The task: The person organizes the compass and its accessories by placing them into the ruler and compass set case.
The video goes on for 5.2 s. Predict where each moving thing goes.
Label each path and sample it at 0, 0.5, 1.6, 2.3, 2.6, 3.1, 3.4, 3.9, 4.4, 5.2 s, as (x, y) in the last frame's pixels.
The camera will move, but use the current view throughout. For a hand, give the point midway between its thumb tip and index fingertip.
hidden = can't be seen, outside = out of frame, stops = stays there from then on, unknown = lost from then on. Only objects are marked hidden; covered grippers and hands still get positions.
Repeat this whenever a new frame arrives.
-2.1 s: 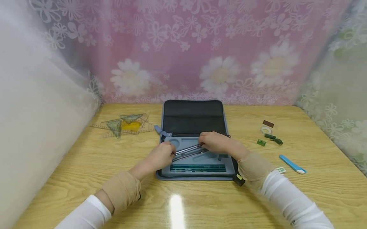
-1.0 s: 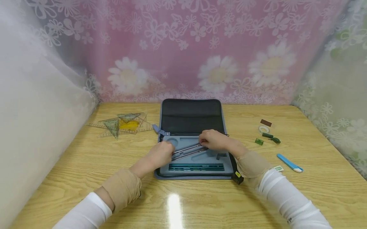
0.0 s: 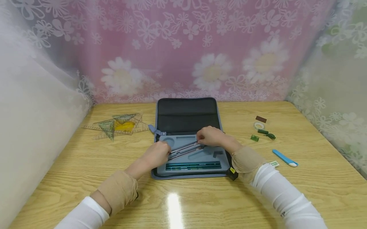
dark green oblong lead case: (263, 132) (263, 132) (263, 132) (262, 131) (262, 131) (259, 130) (253, 126) (230, 126) (201, 134) (191, 137)
right hand: (202, 143) (209, 140) (267, 130) (265, 133) (266, 132) (263, 131) (256, 128) (234, 126) (206, 131) (196, 137)

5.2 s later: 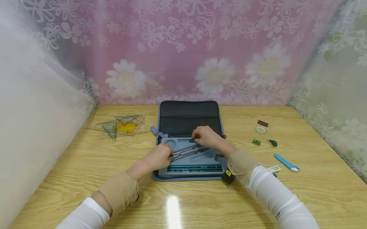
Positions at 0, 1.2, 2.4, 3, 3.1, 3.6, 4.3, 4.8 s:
small green pencil sharpener: (256, 142) (256, 142) hidden (256, 140) (256, 141) (254, 141) (244, 139) (227, 139)
right hand: (197, 139) (197, 140) (233, 132) (258, 140) (258, 141) (257, 142) (248, 140) (231, 141)

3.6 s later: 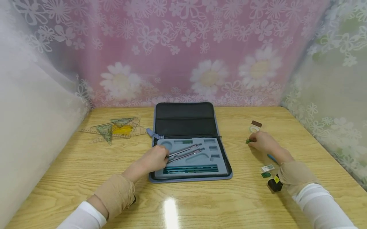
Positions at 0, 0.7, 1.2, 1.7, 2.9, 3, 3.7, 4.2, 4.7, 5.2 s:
small green pencil sharpener: (249, 141) (239, 139) (222, 139) (213, 144) (212, 148) stops
right hand: (251, 142) (242, 140) (226, 141) (217, 145) (216, 148) (218, 147) (253, 138) (268, 137) (267, 143) (265, 142)

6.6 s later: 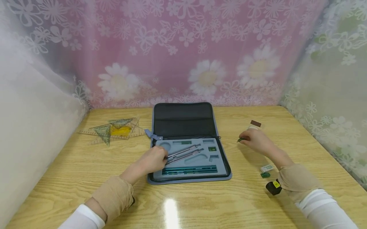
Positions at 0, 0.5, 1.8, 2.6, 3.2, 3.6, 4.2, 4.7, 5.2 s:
dark green angled compass attachment: (241, 139) (230, 145) (212, 157) stops
right hand: (243, 140) (232, 145) (215, 156) (216, 156) (217, 155) (228, 154) (262, 158) (286, 165) unknown

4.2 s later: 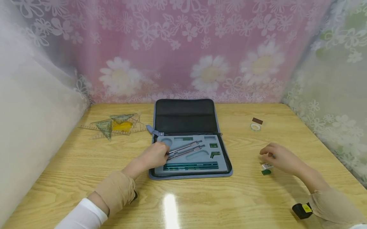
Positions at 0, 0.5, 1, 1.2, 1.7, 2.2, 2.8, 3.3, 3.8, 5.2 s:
blue utility knife: (281, 159) (280, 159) (279, 157) (279, 157) (280, 155) (280, 151) (275, 147) (274, 147) (273, 148) (203, 143)
right hand: (263, 156) (287, 162) unknown

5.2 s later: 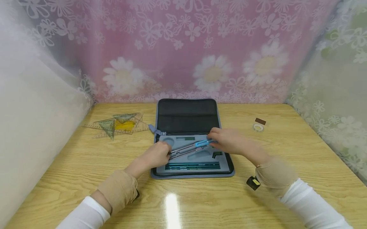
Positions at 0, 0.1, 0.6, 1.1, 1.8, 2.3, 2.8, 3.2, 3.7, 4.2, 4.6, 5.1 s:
blue utility knife: (205, 143) (204, 146) (198, 154) stops
small roll of clear tape: (259, 127) (259, 127) (259, 127) (259, 127) (259, 127) (259, 127) (259, 127) (257, 126) (256, 126) (239, 123) (205, 131) (176, 141)
left hand: (171, 155) (172, 155) (172, 155) (171, 155) (172, 156) (172, 156) (171, 154) (171, 154) (172, 155) (172, 155) (171, 149) (167, 142)
right hand: (213, 142) (211, 145) (204, 154) (202, 153) (205, 153) (206, 154) (232, 127) (254, 121) (258, 131) (241, 125) (209, 131) (179, 141)

